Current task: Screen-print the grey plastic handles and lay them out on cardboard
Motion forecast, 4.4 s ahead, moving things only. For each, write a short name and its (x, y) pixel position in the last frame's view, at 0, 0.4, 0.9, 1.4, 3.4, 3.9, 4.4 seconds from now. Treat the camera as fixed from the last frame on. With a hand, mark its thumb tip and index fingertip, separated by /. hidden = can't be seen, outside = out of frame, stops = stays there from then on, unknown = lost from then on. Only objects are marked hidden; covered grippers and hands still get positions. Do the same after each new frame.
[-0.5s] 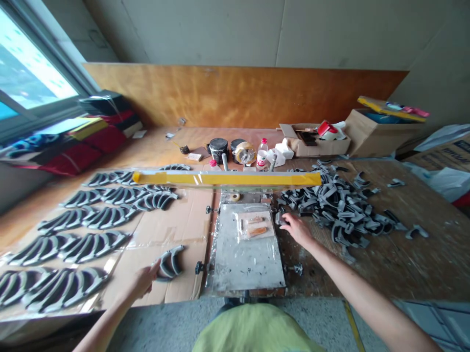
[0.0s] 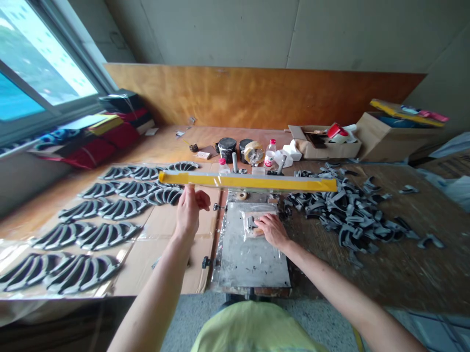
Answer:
hinged screen-printing frame: (246, 181) (245, 244) (245, 244) (247, 245) (248, 177) (249, 205) (247, 243)
small ink squeegee: hidden (257, 191) (255, 224) (255, 226) hidden (257, 181) (254, 194)
grey plastic handle: (254, 225) hidden hidden hidden hidden (146, 274) (146, 274)
grey plastic handle: hidden hidden hidden hidden (269, 220) (253, 225) hidden
left hand: (193, 183)/(205, 192) (213, 237)/(209, 228) (215, 238)/(214, 232) (214, 237)/(215, 234) (176, 231)/(179, 239) (193, 194)/(205, 200) (214, 242)/(213, 232)
right hand: (261, 226)/(257, 224) (264, 198)/(261, 183) (267, 224)/(260, 229) (261, 226)/(253, 226) (274, 223)/(271, 222) (264, 222)/(264, 223) (259, 201)/(256, 192)

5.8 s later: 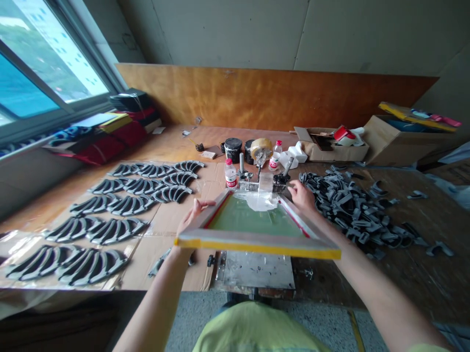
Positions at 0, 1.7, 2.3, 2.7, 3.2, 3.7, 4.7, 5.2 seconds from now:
hinged screen-printing frame: (257, 221) (273, 184) (273, 184) (273, 184) (273, 184) (257, 228) (252, 245) (252, 246)
small ink squeegee: (266, 182) (266, 182) (266, 182) (266, 182) (266, 182) (266, 182) (265, 220) (257, 204)
bunch of nested grey handles: (181, 255) (181, 255) (172, 251) (171, 213) (163, 214) stops
grey plastic handle: hidden (308, 218) (257, 223) (250, 222) (253, 223) hidden hidden hidden
left hand: (198, 201)/(213, 205) (161, 271)/(158, 280) (189, 253)/(178, 255) (181, 223)/(175, 218) (187, 204)/(181, 199) (207, 203)/(217, 208) (222, 232)/(220, 225) (222, 231)/(220, 224)
right hand: (288, 189)/(287, 184) (308, 223)/(311, 220) (268, 227)/(263, 225) (267, 230)/(263, 225) (255, 236)/(249, 225) (285, 208)/(281, 201) (269, 223)/(266, 228) (261, 214)/(254, 205)

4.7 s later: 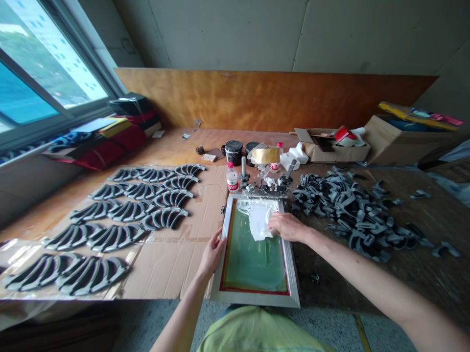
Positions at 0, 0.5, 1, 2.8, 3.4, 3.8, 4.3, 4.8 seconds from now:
hinged screen-printing frame: (256, 249) (256, 250) (265, 199) hidden (255, 248) (255, 249) (256, 251) (267, 186)
small ink squeegee: (269, 224) (261, 208) (265, 185) (265, 185) (262, 209) (271, 225) (263, 203) hidden
left hand: (225, 237)/(223, 229) (225, 236)/(223, 229) (209, 188)/(219, 193) unknown
right hand: (273, 227)/(270, 232) (265, 218)/(257, 209) (287, 207)/(287, 203) unknown

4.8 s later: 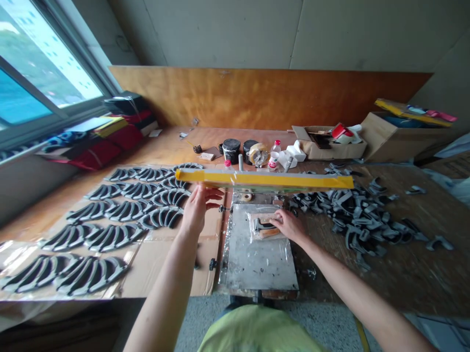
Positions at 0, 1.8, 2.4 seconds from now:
grey plastic handle: (264, 226) (183, 261) hidden
grey plastic handle: hidden (296, 214) (265, 225)
left hand: (204, 184)/(214, 189) (177, 256)/(179, 265) (200, 226)/(203, 234)
right hand: (275, 219)/(276, 214) (294, 213)/(292, 208) (267, 221)/(274, 229)

